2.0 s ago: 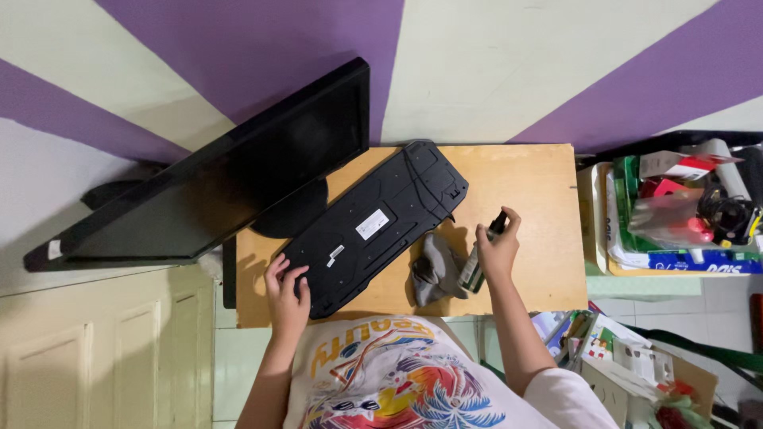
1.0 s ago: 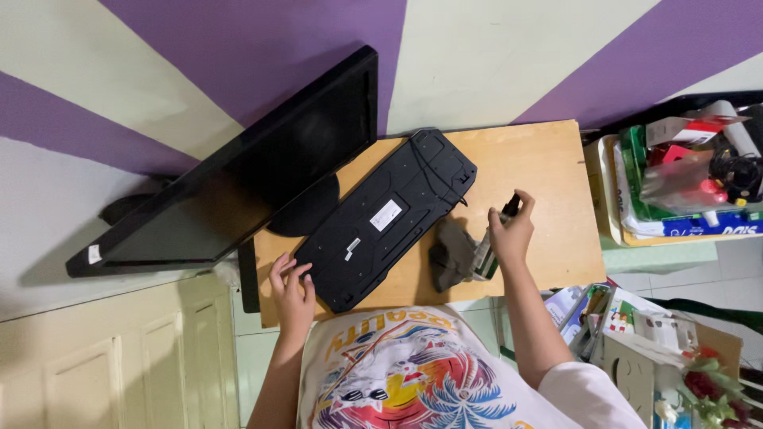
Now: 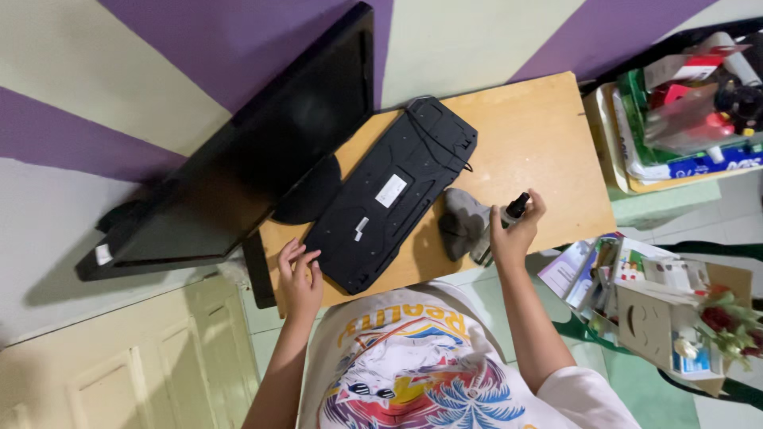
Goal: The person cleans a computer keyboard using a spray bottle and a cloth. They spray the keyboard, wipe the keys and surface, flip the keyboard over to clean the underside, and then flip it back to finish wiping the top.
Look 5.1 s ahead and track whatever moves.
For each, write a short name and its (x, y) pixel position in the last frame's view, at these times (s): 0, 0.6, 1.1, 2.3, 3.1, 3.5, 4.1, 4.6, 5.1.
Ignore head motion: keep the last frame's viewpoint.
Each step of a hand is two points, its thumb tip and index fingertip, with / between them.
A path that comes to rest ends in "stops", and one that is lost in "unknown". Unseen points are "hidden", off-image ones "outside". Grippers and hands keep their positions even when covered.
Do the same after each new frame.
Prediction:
spray bottle with black nozzle: (497, 231) (523, 211) (517, 220) stops
gray cleaning cloth: (464, 225) (464, 225) (456, 211) (332, 279) (381, 242) (368, 236) (337, 232) (319, 217) (307, 216)
left hand: (314, 262)/(317, 253) (404, 238)/(412, 233) (344, 256)/(344, 243) (327, 269)/(293, 250) (329, 264)/(297, 247) (330, 265)/(299, 248) (327, 263)/(306, 246) stops
right hand: (494, 207)/(530, 193) (509, 213)/(553, 205) (450, 215)/(460, 194) (351, 302)/(339, 282) (393, 258)/(388, 243) (382, 249)/(372, 238) (355, 248)/(346, 228) (339, 232)/(331, 213) (333, 233)/(321, 221)

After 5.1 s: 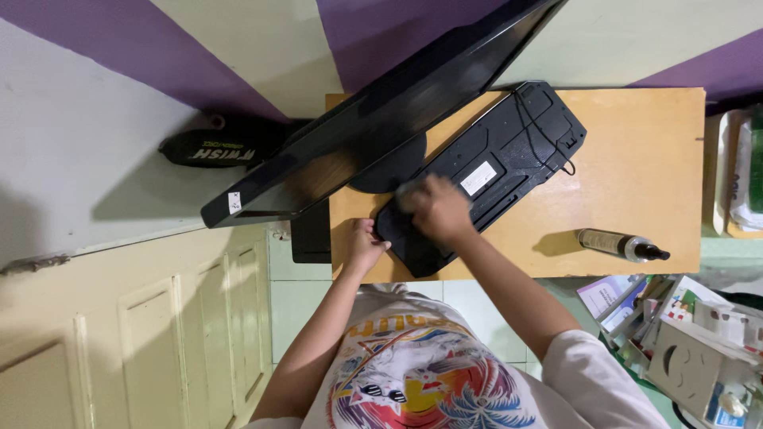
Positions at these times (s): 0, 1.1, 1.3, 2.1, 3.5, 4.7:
gray cleaning cloth: (411, 194) (390, 248) (398, 247) (417, 234) (488, 180) (462, 192)
left hand: (388, 243)/(373, 222) (364, 222)/(365, 222) (382, 219)/(373, 218) (386, 222)/(373, 218) (389, 233)/(385, 201) (399, 227)/(399, 184)
right hand: (420, 215)/(412, 201) (405, 279)/(387, 253) (403, 272)/(390, 247) (432, 254)/(420, 238) (488, 198)/(489, 174) (466, 206)/(463, 193)

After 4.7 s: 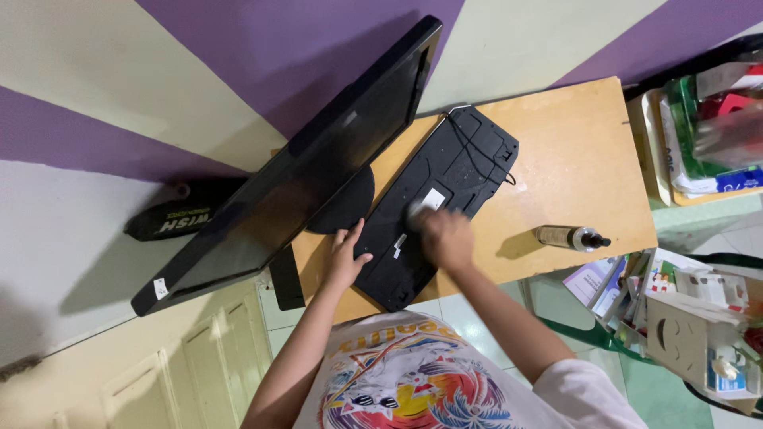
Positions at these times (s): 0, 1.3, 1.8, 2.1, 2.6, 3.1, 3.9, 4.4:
black computer keyboard: (432, 205) (432, 205) (430, 207) (429, 212) (429, 210) (430, 209) (435, 217) (440, 223)
gray cleaning cloth: (421, 216) (386, 211) (398, 213) (434, 193) (421, 214) (443, 200) (450, 246) (442, 260)
left hand: (372, 258)/(363, 218) (368, 263)/(363, 222) (368, 262)/(363, 221) (369, 265)/(362, 223) (366, 262)/(361, 223) (365, 259)/(359, 222) (410, 272)/(393, 215) (412, 275)/(400, 216)
right hand: (428, 228)/(422, 216) (393, 234)/(383, 226) (399, 232)/(390, 222) (435, 210)/(427, 202) (434, 222)/(415, 218) (452, 217)/(442, 203) (454, 259)/(451, 246) (448, 278)/(445, 267)

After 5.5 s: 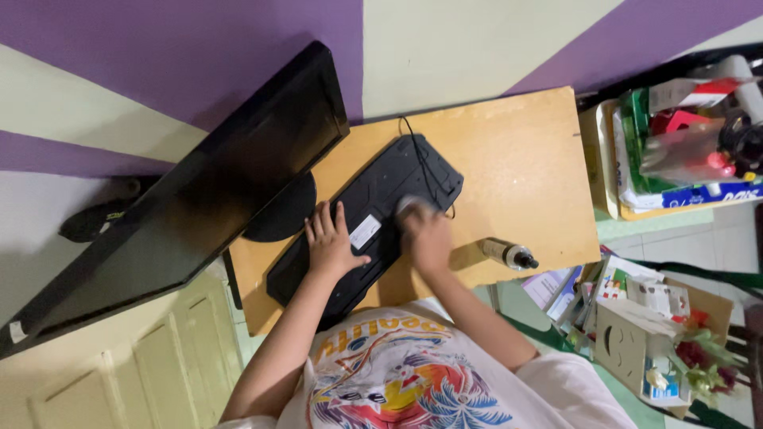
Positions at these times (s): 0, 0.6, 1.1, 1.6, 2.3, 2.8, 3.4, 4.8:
gray cleaning cloth: (411, 211) (392, 212) (387, 190) (384, 190) (390, 157) (410, 135) (422, 134) (438, 184)
right hand: (412, 230)/(404, 216) (400, 233)/(386, 222) (392, 207)/(381, 200) (388, 206)/(380, 200) (385, 176)/(382, 164) (409, 151)/(403, 134) (422, 148)/(415, 133) (431, 203)/(425, 187)

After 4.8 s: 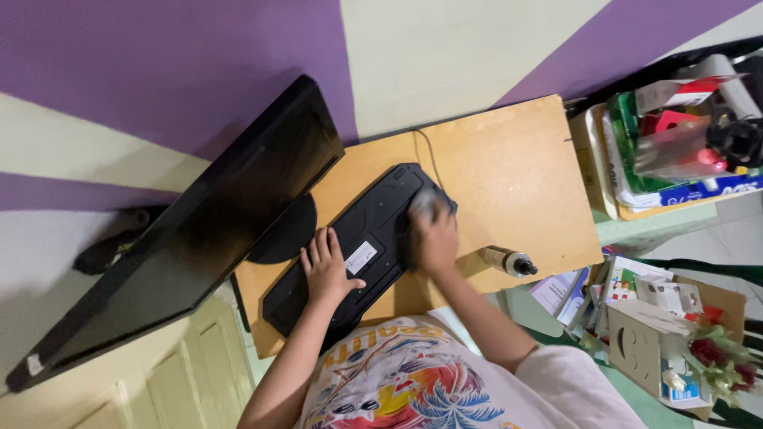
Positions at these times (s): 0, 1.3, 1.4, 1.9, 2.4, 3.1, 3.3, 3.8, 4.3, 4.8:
gray cleaning cloth: (424, 205) (437, 231) (410, 254) (422, 214) (401, 257) (373, 287) (367, 305) (334, 281) (346, 268) (423, 242)
left hand: (363, 285)/(328, 229) (365, 284)/(330, 230) (365, 284)/(329, 230) (368, 286)/(330, 233) (366, 287)/(330, 235) (350, 318)/(302, 271) (337, 325)/(299, 276) (316, 326)/(277, 280) stops
right hand: (420, 224)/(412, 209) (428, 249)/(428, 229) (405, 275)/(398, 258) (419, 228)/(414, 216) (406, 274)/(396, 267) (374, 316)/(370, 296) (369, 321)/(363, 302) (325, 309)/(319, 285) (343, 292)/(339, 270) (414, 245)/(438, 239)

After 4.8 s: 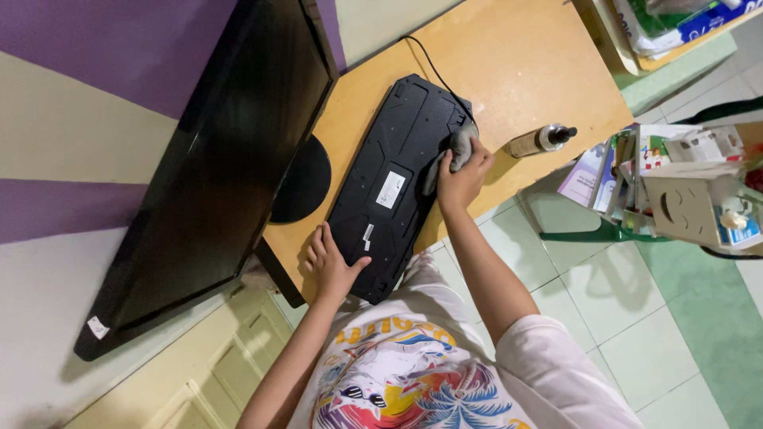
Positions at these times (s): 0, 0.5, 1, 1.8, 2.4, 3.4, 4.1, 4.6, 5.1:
gray cleaning cloth: (457, 149) (430, 224) (416, 239) (358, 253) (343, 277) (355, 193) (389, 268) (384, 248) (439, 146)
left hand: (369, 259)/(323, 224) (371, 258)/(322, 223) (366, 261)/(322, 223) (331, 267)/(317, 250) (328, 270)/(321, 252) (329, 265)/(320, 249) (331, 258)/(324, 245) (352, 261)/(315, 241) (355, 265)/(315, 237)
right hand: (449, 154)/(473, 142) (426, 228)/(442, 209) (404, 247)/(434, 226) (373, 283)/(356, 259) (365, 289)/(342, 280) (351, 213)/(350, 195) (394, 295)/(386, 272) (392, 269)/(383, 248) (431, 164)/(436, 143)

